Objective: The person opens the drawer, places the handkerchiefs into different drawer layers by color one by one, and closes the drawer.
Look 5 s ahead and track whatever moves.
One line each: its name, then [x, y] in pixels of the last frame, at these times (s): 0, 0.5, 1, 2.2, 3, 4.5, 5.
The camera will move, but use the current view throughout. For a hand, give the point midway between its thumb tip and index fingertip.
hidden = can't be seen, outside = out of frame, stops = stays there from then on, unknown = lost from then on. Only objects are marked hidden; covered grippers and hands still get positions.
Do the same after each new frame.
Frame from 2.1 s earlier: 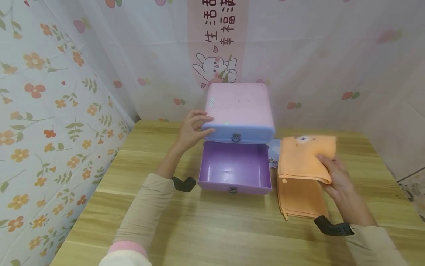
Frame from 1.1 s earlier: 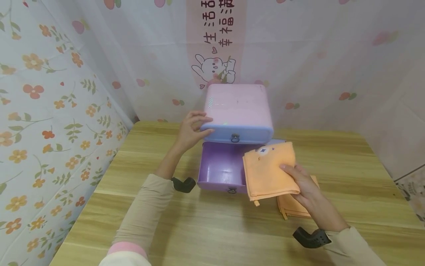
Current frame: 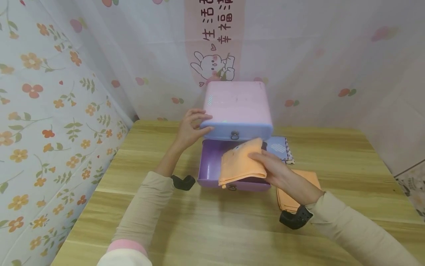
right hand: [251, 153] [247, 156] [246, 155] [265, 148] [298, 163] [319, 183] [317, 185]

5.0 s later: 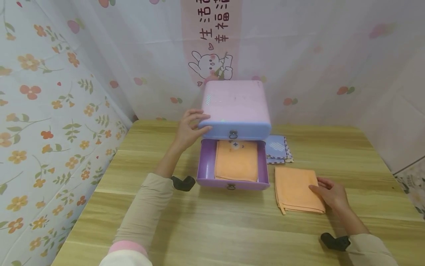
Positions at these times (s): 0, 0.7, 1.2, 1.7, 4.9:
plain orange handkerchief: [299, 190] [296, 191] [297, 191] [297, 191] [269, 168]
right hand: [316, 183] [313, 184] [314, 183] [314, 182] [281, 159]

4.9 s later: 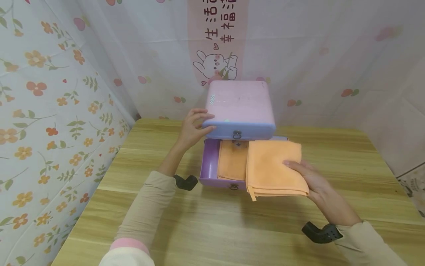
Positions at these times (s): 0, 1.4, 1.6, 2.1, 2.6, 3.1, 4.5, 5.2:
plain orange handkerchief: [275, 168] [235, 160] [235, 161] [234, 160] [235, 159] [236, 160] [234, 156] [234, 156]
right hand: [285, 160] [246, 154] [247, 156] [246, 156] [248, 154] [256, 148] [245, 197] [236, 196]

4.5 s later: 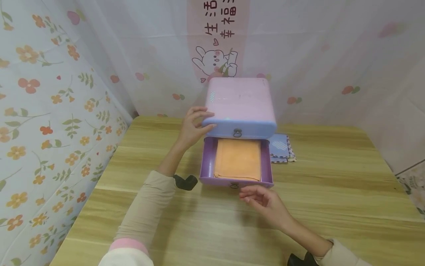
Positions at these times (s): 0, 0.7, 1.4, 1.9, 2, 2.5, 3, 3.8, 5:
purple plastic drawer: [236, 166] [236, 166] [237, 166] [237, 160] [237, 157] [236, 149] [237, 147] stops
right hand: [246, 197] [236, 195] [235, 190] [236, 177] [236, 172] [235, 150] [236, 147] [236, 147] [245, 160]

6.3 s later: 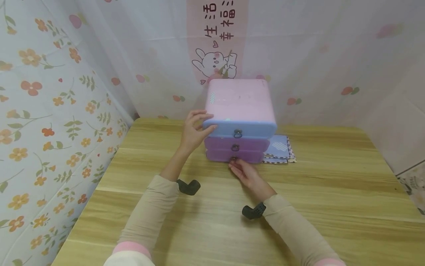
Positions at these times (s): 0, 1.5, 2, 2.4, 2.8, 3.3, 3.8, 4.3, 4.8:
purple plastic drawer: [234, 157] [235, 160] [234, 168] [234, 174] stops
right hand: [237, 161] [235, 170] [234, 184] [235, 196] [234, 199] [242, 205] [269, 199] [287, 156] [294, 147]

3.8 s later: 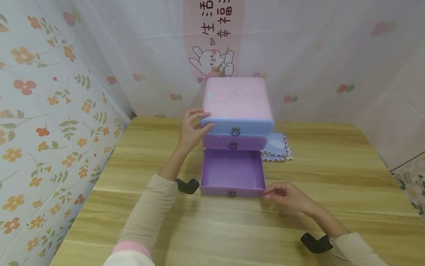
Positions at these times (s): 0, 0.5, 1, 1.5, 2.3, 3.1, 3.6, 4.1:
blue handkerchief with striped edge: [276, 147] [276, 147] [275, 146] [275, 146] [275, 148] [281, 169] [283, 179] [285, 180]
right hand: [268, 196] [285, 152] [291, 144] [289, 147] [290, 151] [299, 173] [301, 183] [302, 183]

